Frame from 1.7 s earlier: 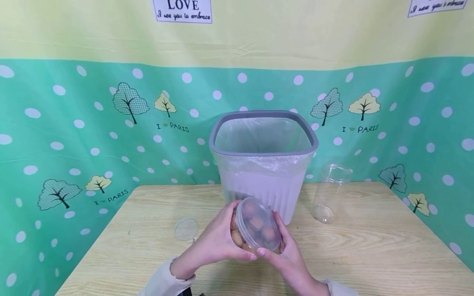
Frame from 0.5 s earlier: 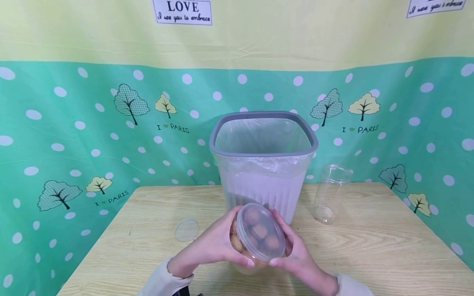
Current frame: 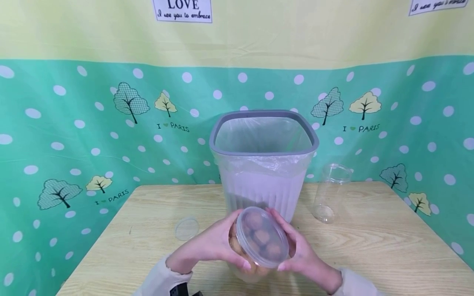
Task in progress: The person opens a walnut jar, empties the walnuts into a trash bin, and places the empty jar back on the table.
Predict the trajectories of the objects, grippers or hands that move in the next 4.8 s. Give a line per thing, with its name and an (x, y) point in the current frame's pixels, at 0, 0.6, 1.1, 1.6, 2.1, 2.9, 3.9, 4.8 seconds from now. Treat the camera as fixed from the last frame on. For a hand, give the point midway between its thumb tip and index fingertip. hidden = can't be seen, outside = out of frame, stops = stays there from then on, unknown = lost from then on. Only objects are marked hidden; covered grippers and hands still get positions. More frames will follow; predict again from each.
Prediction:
wide clear plastic jar: (252, 247) (252, 249) (249, 239) (247, 232) (249, 232) (250, 235) (252, 246) (251, 255)
large translucent jar lid: (263, 237) (263, 237) (261, 232) (259, 223) (261, 226) (261, 227) (263, 237) (262, 244)
bunch of walnuts: (254, 243) (254, 244) (251, 237) (249, 229) (250, 232) (251, 233) (253, 243) (252, 252)
left hand: (250, 240) (248, 239) (248, 234) (247, 228) (249, 230) (249, 232) (250, 240) (247, 246)

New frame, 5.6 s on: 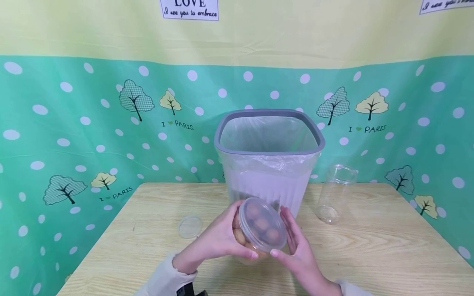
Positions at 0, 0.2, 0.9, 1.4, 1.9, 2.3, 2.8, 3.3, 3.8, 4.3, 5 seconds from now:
wide clear plastic jar: (253, 232) (252, 232) (255, 233) (257, 234) (257, 236) (257, 238) (256, 240) (256, 239) (251, 238) (243, 235) (240, 229)
large translucent jar lid: (264, 224) (264, 224) (268, 226) (270, 227) (270, 229) (269, 229) (271, 228) (280, 228) (291, 232) (295, 236) (288, 252)
bunch of walnuts: (254, 229) (255, 229) (257, 231) (258, 232) (259, 235) (258, 236) (257, 237) (256, 236) (252, 234) (245, 230) (240, 226)
left hand: (252, 229) (252, 229) (255, 231) (256, 232) (256, 234) (256, 235) (254, 235) (251, 235) (246, 233) (238, 231) (233, 227)
right hand: (276, 229) (275, 228) (272, 230) (275, 231) (276, 231) (276, 231) (279, 230) (288, 231) (300, 235) (304, 239) (292, 252)

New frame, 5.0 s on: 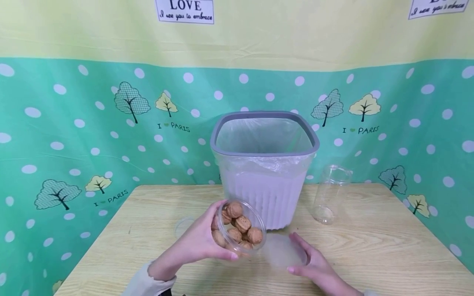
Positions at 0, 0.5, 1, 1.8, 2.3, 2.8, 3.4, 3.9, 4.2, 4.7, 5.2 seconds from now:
wide clear plastic jar: (237, 230) (233, 227) (225, 219) (211, 208) (203, 202) (198, 196) (188, 183) (188, 173) (189, 165) (193, 140) (200, 118)
large translucent jar lid: (284, 252) (276, 262) stops
bunch of walnuts: (237, 227) (234, 224) (226, 215) (212, 205) (204, 199) (198, 193) (189, 180) (188, 169) (189, 162) (193, 137) (200, 117)
left hand: (229, 228) (225, 225) (218, 215) (205, 205) (195, 197) (189, 191) (181, 177) (179, 166) (179, 159) (183, 131) (190, 109)
right hand: (289, 253) (280, 263) (275, 267) (284, 251) (310, 194) (320, 152) (308, 127) (306, 124) (306, 126) stops

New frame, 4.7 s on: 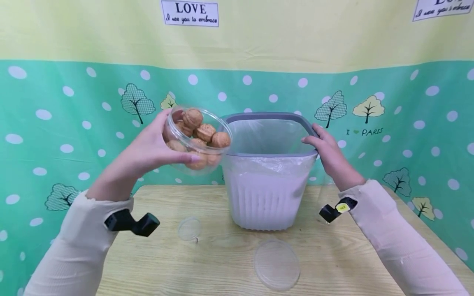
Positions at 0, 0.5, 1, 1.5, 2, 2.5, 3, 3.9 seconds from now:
wide clear plastic jar: (198, 140) (205, 119) (217, 112) (224, 109) (228, 108) (231, 108) (233, 109) (236, 111)
bunch of walnuts: (198, 137) (205, 117) (218, 111) (226, 113) (229, 112) (232, 113) (234, 113) (238, 116)
left hand: (189, 131) (196, 110) (210, 105) (217, 103) (222, 104) (226, 105) (228, 107) (233, 110)

